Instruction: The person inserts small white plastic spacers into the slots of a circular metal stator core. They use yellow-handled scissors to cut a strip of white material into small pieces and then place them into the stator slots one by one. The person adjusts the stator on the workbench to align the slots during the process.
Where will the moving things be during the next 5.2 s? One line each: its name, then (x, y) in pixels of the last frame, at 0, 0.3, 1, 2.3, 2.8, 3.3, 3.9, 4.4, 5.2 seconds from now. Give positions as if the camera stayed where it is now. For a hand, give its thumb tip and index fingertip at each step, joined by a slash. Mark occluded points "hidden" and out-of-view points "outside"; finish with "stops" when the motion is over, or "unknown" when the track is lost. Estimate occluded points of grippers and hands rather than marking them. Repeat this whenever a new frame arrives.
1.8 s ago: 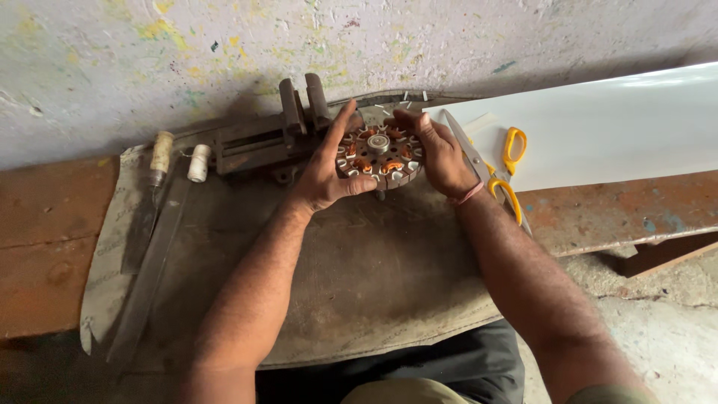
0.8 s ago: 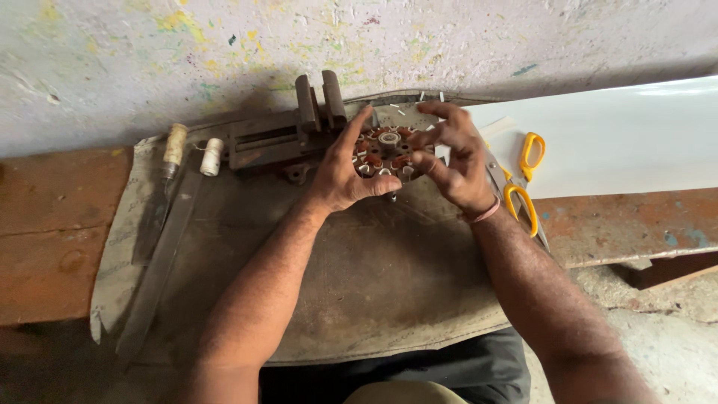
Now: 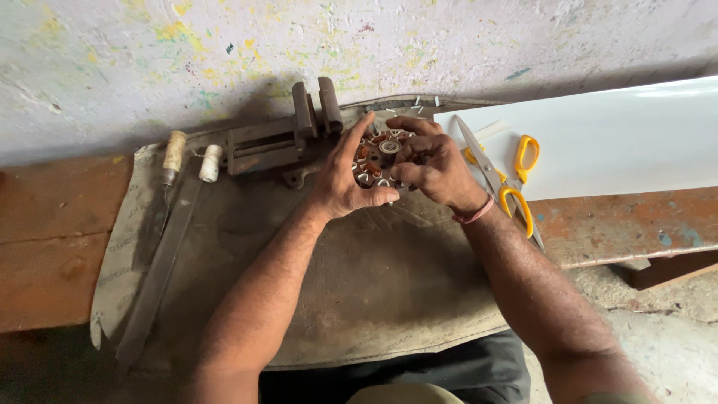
right hand: (395, 176)/(395, 169) (447, 116)/(426, 113) (431, 127)/(431, 134) (393, 177)/(393, 167) (398, 171)/(400, 168) (437, 123)/(414, 113) (434, 128)/(428, 139) (398, 179)/(395, 166) (402, 169)/(399, 166)

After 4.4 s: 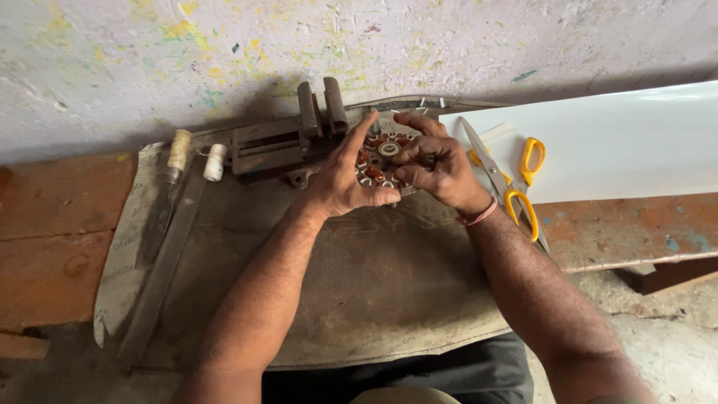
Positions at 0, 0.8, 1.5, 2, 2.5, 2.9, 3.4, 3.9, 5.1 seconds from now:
round metal stator with copper coils: (388, 160) (388, 160) (387, 162) (365, 168) (403, 190) (409, 192) (410, 195) (408, 196) (409, 183)
left hand: (393, 199)/(370, 112) (393, 198)/(369, 113) (409, 206)/(370, 113) (337, 163)/(366, 148) (387, 193)/(352, 135) (409, 233)/(381, 152) (411, 235)/(381, 152) (411, 236)/(382, 154) (327, 133)/(303, 68)
right hand: (402, 179)/(399, 166) (406, 170)/(403, 166) (425, 144)/(402, 141) (427, 165)/(416, 144) (425, 152)/(422, 157) (463, 120)/(443, 119) (408, 192)/(410, 179) (410, 192)/(413, 183) (420, 161)/(417, 164)

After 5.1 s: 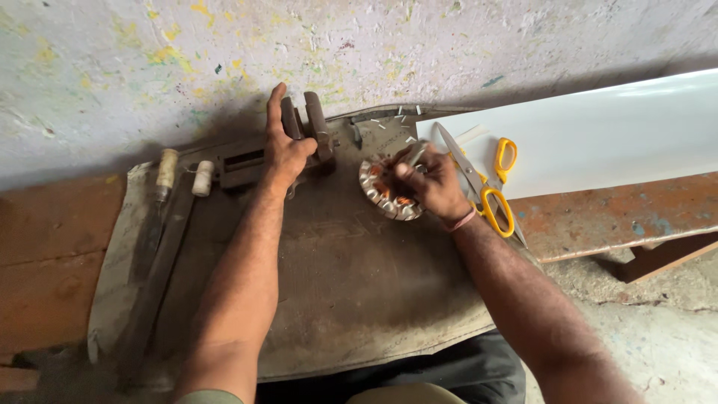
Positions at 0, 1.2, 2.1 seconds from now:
round metal stator with copper coils: (392, 187) (376, 204) (371, 179)
dark metal vise: (286, 157) (329, 150) (329, 150)
left hand: (312, 144)/(285, 83) (369, 221)/(338, 174) (347, 158)/(353, 179)
right hand: (400, 166)/(398, 168) (364, 172)/(376, 189) (406, 125)/(385, 135)

